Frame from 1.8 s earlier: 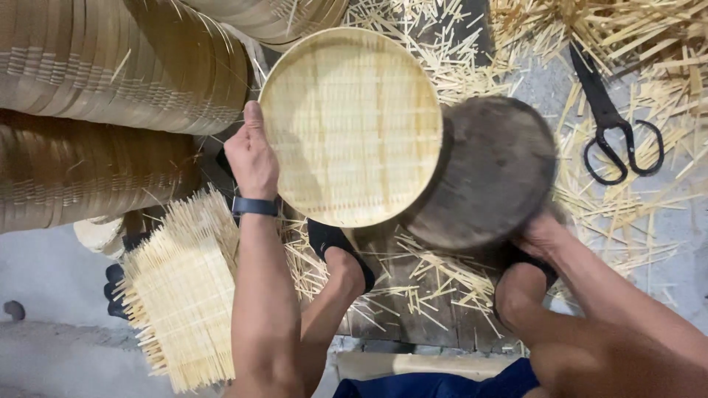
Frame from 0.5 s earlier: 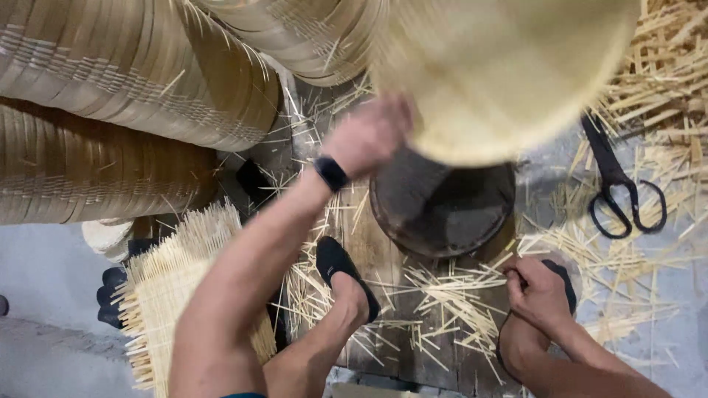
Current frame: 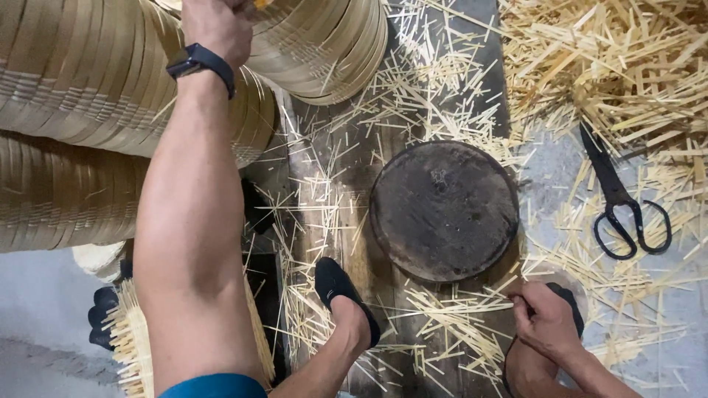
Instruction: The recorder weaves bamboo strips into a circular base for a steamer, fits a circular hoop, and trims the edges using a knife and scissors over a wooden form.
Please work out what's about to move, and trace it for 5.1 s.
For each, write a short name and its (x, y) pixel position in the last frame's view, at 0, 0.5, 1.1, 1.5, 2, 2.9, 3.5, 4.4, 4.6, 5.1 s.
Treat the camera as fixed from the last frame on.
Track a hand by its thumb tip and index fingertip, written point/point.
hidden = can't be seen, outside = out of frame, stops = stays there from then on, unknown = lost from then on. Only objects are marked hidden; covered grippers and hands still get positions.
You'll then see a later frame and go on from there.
square woven bamboo mat: (131, 337) (131, 337) (171, 333) (169, 291) (441, 207) (426, 220) (444, 221) stops
thin bamboo hoop: hidden hidden hidden hidden hidden outside outside (498, 218) (503, 243) (459, 194)
right hand: (516, 299)/(513, 295) (516, 301)/(513, 295) (512, 298)/(509, 292) (517, 289)/(512, 282) (518, 223)/(518, 215) outside unknown

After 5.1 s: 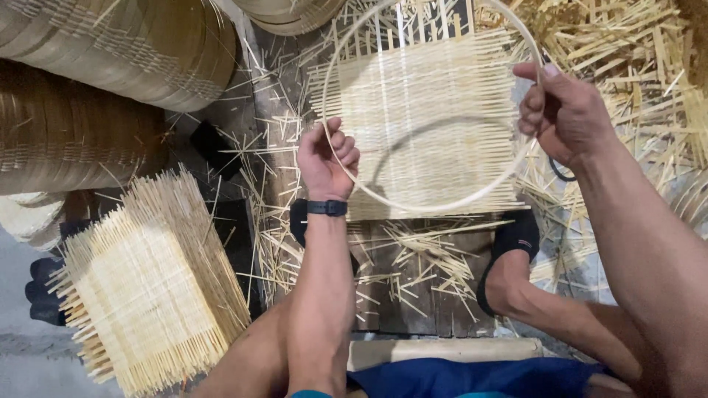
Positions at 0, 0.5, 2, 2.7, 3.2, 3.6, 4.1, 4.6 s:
square woven bamboo mat: (420, 127) (420, 127) (420, 127) (420, 127) (414, 122) (418, 118) (416, 126) (413, 140)
thin bamboo hoop: (434, 99) (423, 106) (417, 150) (419, 152) (420, 142) (423, 137) (415, 148) (409, 158)
left hand: (316, 123)/(333, 130) (319, 138)/(335, 134) (348, 172)/(342, 163) (347, 168)/(339, 162) (391, 83)/(389, 85) (390, 79)/(387, 80) (395, 80)/(390, 94) (393, 86)/(381, 105)
right hand: (549, 67)/(518, 77) (520, 94)/(515, 88) (485, 132)/(494, 127) (475, 144)/(487, 129) (398, 222)/(395, 173) (398, 211)/(394, 171) (411, 86)/(415, 87) (443, 88)/(447, 112)

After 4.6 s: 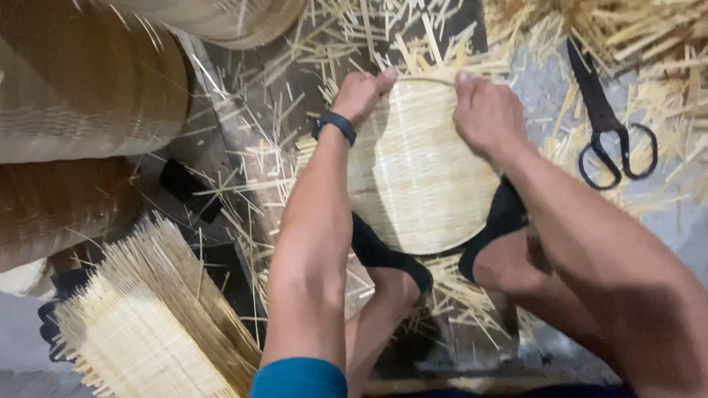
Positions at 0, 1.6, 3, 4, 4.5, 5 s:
square woven bamboo mat: (420, 164) (402, 110) (445, 239) (436, 74) (447, 87) (431, 102)
thin bamboo hoop: (420, 166) (403, 115) (446, 179) (441, 169) (452, 179) (443, 187)
large black scissors: (604, 119) (604, 119) (604, 119) (617, 165) (556, 137) (555, 124)
left hand: (394, 71)/(381, 97) (325, 138)/(318, 138) (347, 163)/(355, 164) (476, 168)/(386, 132) (480, 194)/(414, 129) (465, 211)/(424, 130)
right hand: (461, 76)/(468, 102) (644, 110)/(656, 111) (543, 150)/(532, 156) (594, 178)/(610, 186) (560, 151)/(588, 153) (565, 127)/(584, 126)

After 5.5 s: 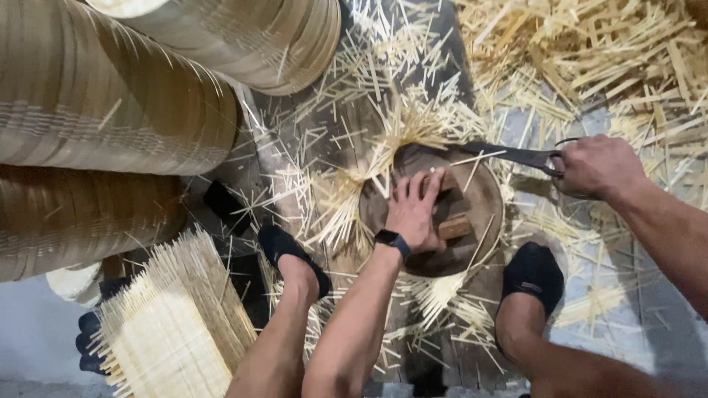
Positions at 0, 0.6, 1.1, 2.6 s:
square woven bamboo mat: (409, 135) (412, 141) (407, 139) (370, 155)
large black scissors: (537, 159) (529, 167) (529, 165) (514, 157)
left hand: (449, 249)/(439, 168) (470, 230)/(458, 191) (464, 203)/(414, 188) (452, 239)/(445, 181)

